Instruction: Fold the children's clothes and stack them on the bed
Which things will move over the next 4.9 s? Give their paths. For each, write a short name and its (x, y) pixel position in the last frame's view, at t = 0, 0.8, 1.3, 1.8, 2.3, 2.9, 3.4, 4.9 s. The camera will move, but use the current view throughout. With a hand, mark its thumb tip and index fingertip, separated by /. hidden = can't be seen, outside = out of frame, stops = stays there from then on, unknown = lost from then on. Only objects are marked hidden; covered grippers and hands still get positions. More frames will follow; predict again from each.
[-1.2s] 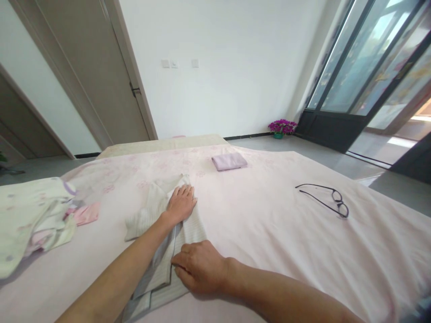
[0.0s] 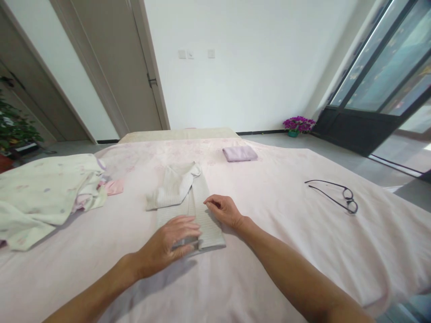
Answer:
left hand: (192, 247)/(202, 235) (199, 251)/(202, 254) (196, 253)/(202, 253) (198, 255)/(201, 259) (164, 203)/(168, 198) (149, 185)/(149, 182) (189, 223)/(196, 223) (157, 224)/(160, 213)
right hand: (208, 205)/(204, 205) (206, 222)/(200, 220) (206, 209)/(200, 205) (198, 198)/(199, 184) (201, 219)/(196, 219) (205, 191)/(203, 183) (202, 178)/(203, 169) (180, 206)/(175, 200)

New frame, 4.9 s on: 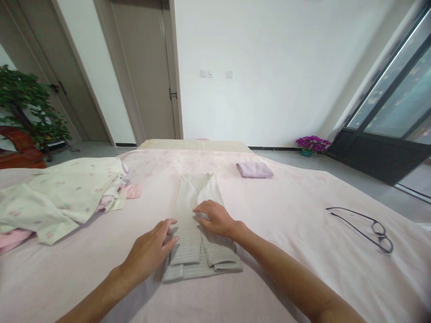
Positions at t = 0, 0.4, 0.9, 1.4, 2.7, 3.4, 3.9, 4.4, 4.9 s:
left hand: (175, 236)/(178, 225) (169, 226)/(173, 217) (173, 219)/(178, 212) (191, 198)/(185, 197) (188, 240)/(190, 219) (168, 219)/(175, 219) (193, 191)/(197, 186) (190, 185)/(188, 178) (185, 190)/(187, 183)
right hand: (198, 220)/(193, 212) (191, 247)/(180, 243) (226, 197)/(225, 191) (226, 193)/(224, 186) (203, 216)/(197, 212) (189, 248)/(187, 243) (190, 256)/(188, 251) (187, 261)/(184, 257) (189, 244)/(183, 242)

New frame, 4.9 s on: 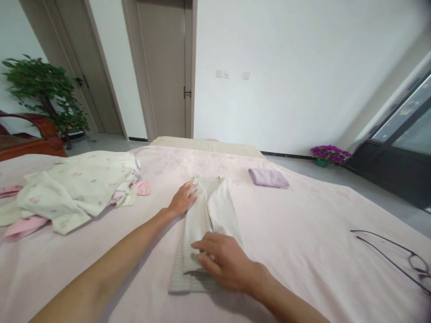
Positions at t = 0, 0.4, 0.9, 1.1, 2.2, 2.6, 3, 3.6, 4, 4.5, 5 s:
light grey ribbed child's top: (211, 226) (210, 229) (211, 230) (211, 232) (211, 231) (212, 231) (211, 231) (211, 229) (212, 232) (213, 231) (213, 207)
left hand: (195, 193)/(197, 186) (178, 254)/(189, 252) (174, 284)/(178, 281) (186, 294)/(186, 285) (192, 266)/(194, 268) (192, 246)/(194, 247) (197, 271)/(194, 273) (203, 280)/(198, 283) (176, 273)/(189, 267) (184, 262)/(195, 262) (188, 202)/(192, 200)
right hand: (200, 256)/(193, 251) (242, 254)/(230, 251) (254, 268)/(247, 270) (240, 286)/(238, 288) (218, 283)/(221, 290) (198, 289)/(198, 288) (215, 285)/(213, 286) (220, 282)/(224, 288) (258, 272)/(239, 262) (245, 262)/(234, 256) (242, 207)/(238, 211)

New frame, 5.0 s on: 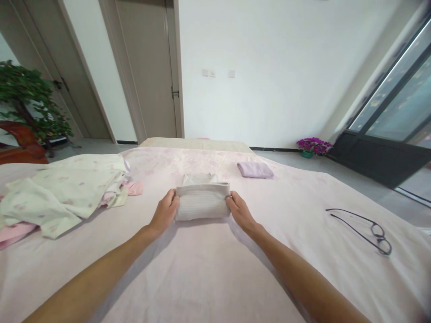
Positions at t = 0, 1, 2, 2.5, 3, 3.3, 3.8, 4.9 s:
light grey ribbed child's top: (202, 199) (201, 196) (195, 216) (196, 213) (193, 197) (192, 193) (194, 193) (197, 207)
left hand: (178, 196)/(182, 195) (197, 208)/(199, 193) (170, 241)/(180, 224) (172, 219)/(180, 213) (172, 201)/(172, 207) (175, 191)/(172, 192) (181, 193)/(179, 194) (195, 228)/(199, 213)
right hand: (228, 197)/(226, 201) (215, 199)/(212, 189) (225, 241)/(214, 220) (226, 241)/(216, 208) (216, 200)/(212, 194) (212, 189)/(213, 187) (215, 194)/(217, 193) (207, 215)/(202, 201)

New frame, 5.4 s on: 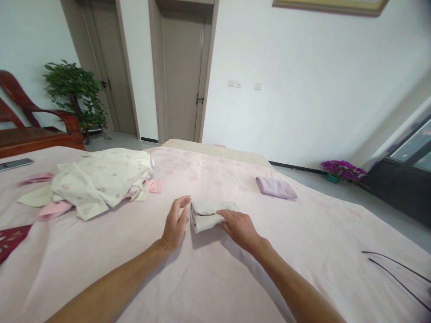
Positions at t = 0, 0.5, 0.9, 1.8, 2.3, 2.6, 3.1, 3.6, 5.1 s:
light grey ribbed child's top: (212, 215) (217, 223) (219, 231) (238, 213) (266, 195) (292, 171) (288, 180) (283, 184) (287, 181)
left hand: (187, 209)/(189, 199) (207, 235)/(211, 207) (203, 205)/(202, 201) (226, 214)/(224, 208) (211, 213)/(213, 204) (212, 214)/(216, 207) stops
right hand: (225, 224)/(215, 216) (238, 217)/(231, 215) (235, 223)/(223, 221) (243, 211)/(237, 206) (272, 197)/(273, 192) (290, 178)/(294, 175) (285, 184)/(288, 182) (281, 187)/(281, 184) (262, 186)/(262, 182)

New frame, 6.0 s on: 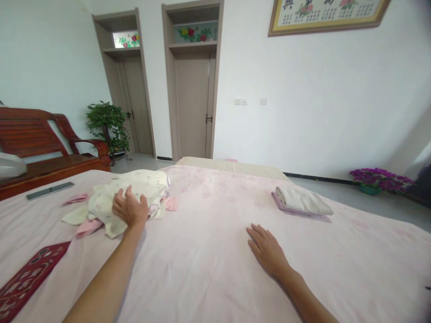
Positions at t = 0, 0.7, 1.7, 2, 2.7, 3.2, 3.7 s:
cream patterned top with purple collar: (131, 196) (134, 190) (201, 257) (201, 263) (229, 250) (227, 250) (223, 274)
left hand: (143, 195)/(133, 188) (167, 195)/(170, 187) (205, 247)/(211, 243) (220, 255)/(222, 251) (205, 237)/(207, 237) (206, 241)/(208, 241) (229, 260)/(229, 233)
right hand: (251, 242)/(246, 230) (251, 242)/(248, 230) (246, 251)/(241, 241) (232, 257)/(228, 254) (265, 228)/(261, 234) (264, 242)/(263, 242) (246, 250)/(242, 243)

